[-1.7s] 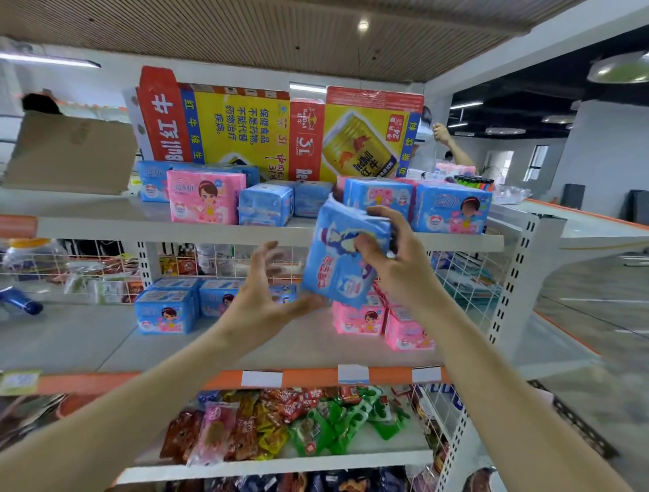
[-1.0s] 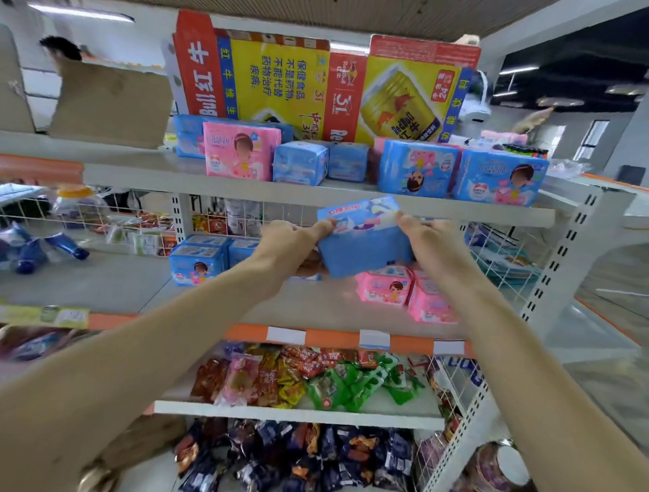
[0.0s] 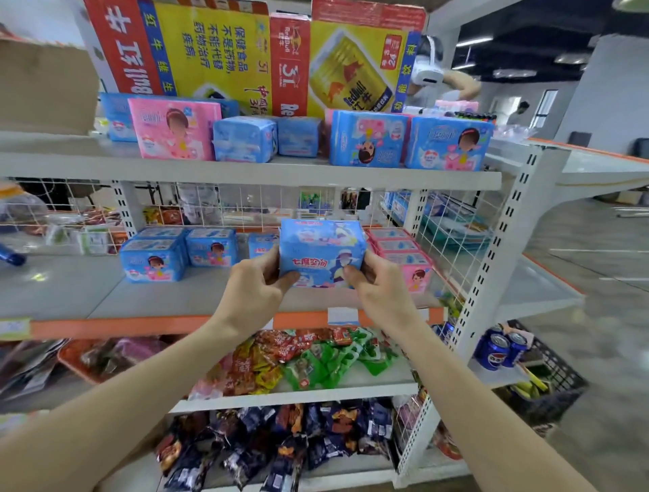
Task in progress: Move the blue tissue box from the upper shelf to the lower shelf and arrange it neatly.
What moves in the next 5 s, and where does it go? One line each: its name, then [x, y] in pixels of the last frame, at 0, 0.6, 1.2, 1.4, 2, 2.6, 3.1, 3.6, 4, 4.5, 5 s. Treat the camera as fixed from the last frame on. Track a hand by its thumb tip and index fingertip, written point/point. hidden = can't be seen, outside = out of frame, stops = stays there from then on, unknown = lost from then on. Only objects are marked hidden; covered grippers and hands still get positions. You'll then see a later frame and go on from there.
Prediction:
small blue tissue pack with woman in hat: [321, 253] [308, 276] [294, 257] [299, 255] [305, 253] [301, 246] stops
left hand: [295, 275]/[299, 251] [288, 290]/[291, 281] [280, 267]/[281, 262] [290, 268]/[288, 260] [296, 267]/[289, 264] [268, 254]/[249, 248] [263, 252]/[250, 249] [265, 262]/[255, 248] [264, 276]/[254, 259] [274, 290]/[256, 266] [277, 245]/[255, 208]
right hand: [345, 268]/[339, 256] [326, 284]/[321, 282] [303, 270]/[304, 262] [307, 268]/[310, 260] [307, 265]/[320, 248] [299, 258]/[316, 239] [298, 259]/[316, 240] [292, 264]/[307, 246] [282, 272]/[298, 251] [294, 288]/[311, 259] [307, 235]/[333, 195]

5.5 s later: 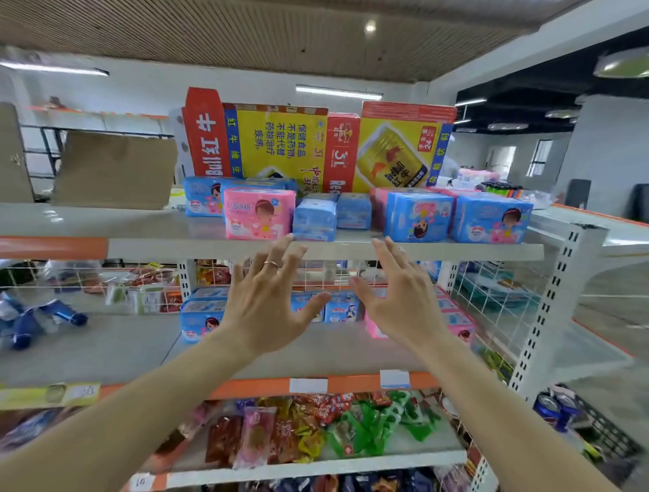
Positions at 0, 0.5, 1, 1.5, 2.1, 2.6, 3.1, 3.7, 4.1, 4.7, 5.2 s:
large blue tissue pack with cartoon girl: [418, 216] [418, 216] [406, 220] [399, 197] [407, 180] [388, 278] [314, 358] [279, 357] [273, 333] [265, 323] [259, 320]
left hand: [327, 294]/[301, 252] [357, 265]/[345, 227] [427, 224]/[392, 199] [426, 209]/[413, 157] [378, 222]/[356, 191] [362, 279]/[351, 260] [281, 380]/[272, 342] [247, 374]/[244, 343] [248, 346]/[247, 342] [241, 330]/[237, 334] [173, 338]/[170, 332]
right hand: [351, 276]/[376, 234] [396, 245]/[416, 209] [451, 222]/[451, 193] [421, 214]/[433, 157] [428, 190]/[440, 166] [415, 273]/[404, 271] [332, 376]/[331, 345] [292, 372]/[296, 347] [286, 340]/[292, 315] [275, 330]/[282, 317] [265, 328]/[275, 318]

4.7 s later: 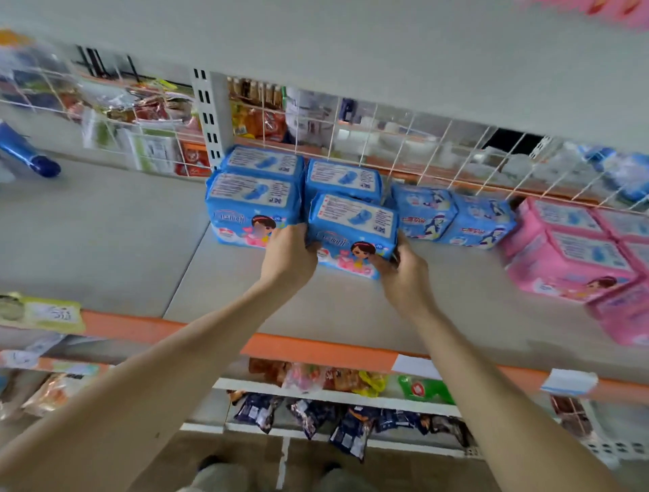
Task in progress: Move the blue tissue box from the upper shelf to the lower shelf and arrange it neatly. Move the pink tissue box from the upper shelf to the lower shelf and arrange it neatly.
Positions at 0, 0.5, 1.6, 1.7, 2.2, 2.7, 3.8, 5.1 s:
large blue tissue pack with cartoon girl: [352, 234] [338, 225] stops
left hand: [311, 241]/[306, 247] [197, 238]/[191, 225] [202, 233]/[188, 193] [208, 237]/[201, 194] [238, 280]/[239, 231] [362, 379]/[364, 306] unknown
right hand: [370, 255]/[383, 230] [352, 244]/[368, 228] [355, 252]/[400, 227] [347, 257]/[395, 229] [311, 281]/[355, 241] [438, 393]/[486, 333] unknown

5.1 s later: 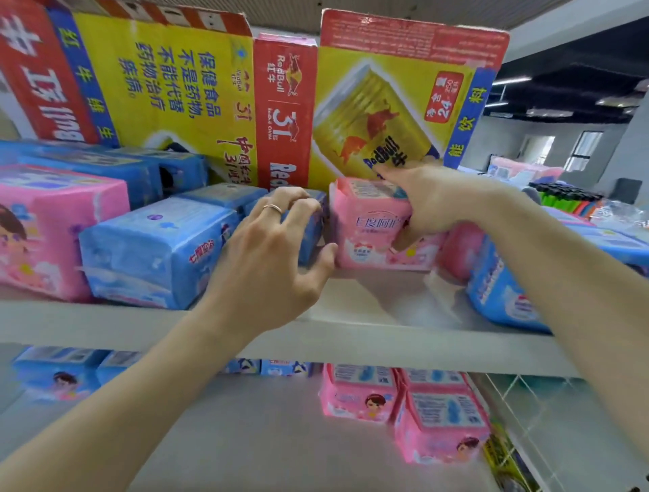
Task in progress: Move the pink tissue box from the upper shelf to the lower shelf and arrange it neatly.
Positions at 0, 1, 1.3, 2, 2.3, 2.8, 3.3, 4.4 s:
pink tissue pack with cartoon girl: [385, 225] [333, 395] outside outside outside outside outside [366, 470]
left hand: [334, 244]/[315, 206] [254, 412]/[252, 358] outside/[175, 459] outside outside outside outside [346, 483]/[341, 448]
right hand: [394, 256]/[373, 172] [451, 429]/[442, 287] outside/[386, 385] outside outside outside outside [396, 484]/[405, 448]

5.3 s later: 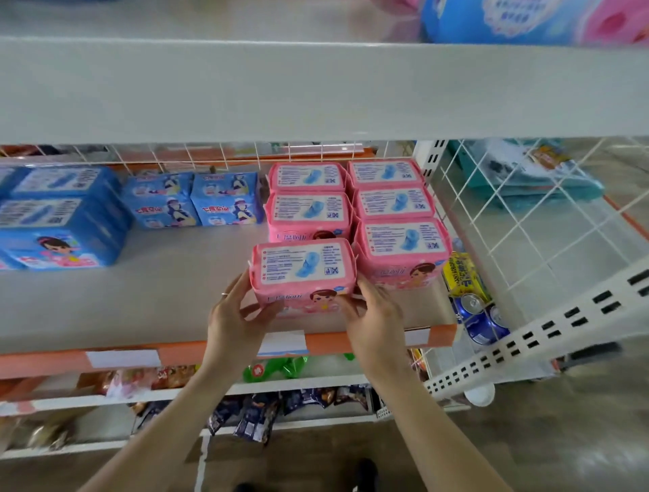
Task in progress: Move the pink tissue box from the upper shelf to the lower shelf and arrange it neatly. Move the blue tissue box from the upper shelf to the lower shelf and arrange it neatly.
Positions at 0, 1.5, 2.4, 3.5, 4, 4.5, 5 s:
pink tissue pack with cartoon girl: [302, 274] [318, 261] [319, 259] [299, 261] stops
left hand: [282, 303]/[266, 268] [317, 271]/[276, 227] [320, 267]/[274, 228] [341, 274]/[322, 232] [292, 299]/[274, 245] [190, 315]/[190, 259] [97, 370]/[98, 291]
right hand: [335, 298]/[349, 274] [385, 267]/[415, 228] [386, 266]/[414, 231] [375, 272]/[402, 226] [336, 284]/[367, 227] [234, 306]/[272, 249] [84, 372]/[147, 257]

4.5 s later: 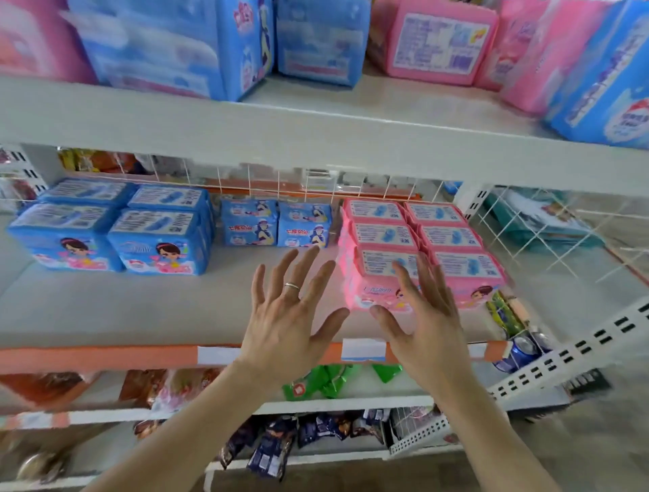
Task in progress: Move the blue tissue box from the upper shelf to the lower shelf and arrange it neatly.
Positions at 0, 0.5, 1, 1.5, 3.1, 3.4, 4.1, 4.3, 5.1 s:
small blue tissue pack with woman in hat: hidden hidden outside outside [471, 212] [414, 357] [387, 386] [392, 354] [328, 331]
left hand: [344, 306]/[328, 265] [326, 332]/[304, 277] [239, 295]/[191, 189] outside [437, 226]/[412, 48] [441, 439]/[383, 332] [357, 372]/[359, 406] [378, 393]/[369, 391] [331, 404]/[299, 347]
right hand: [374, 302]/[396, 261] [351, 324]/[368, 252] [391, 274]/[402, 147] outside outside [585, 317]/[457, 332] [476, 409]/[448, 420] [488, 422]/[466, 394] [376, 396]/[387, 328]

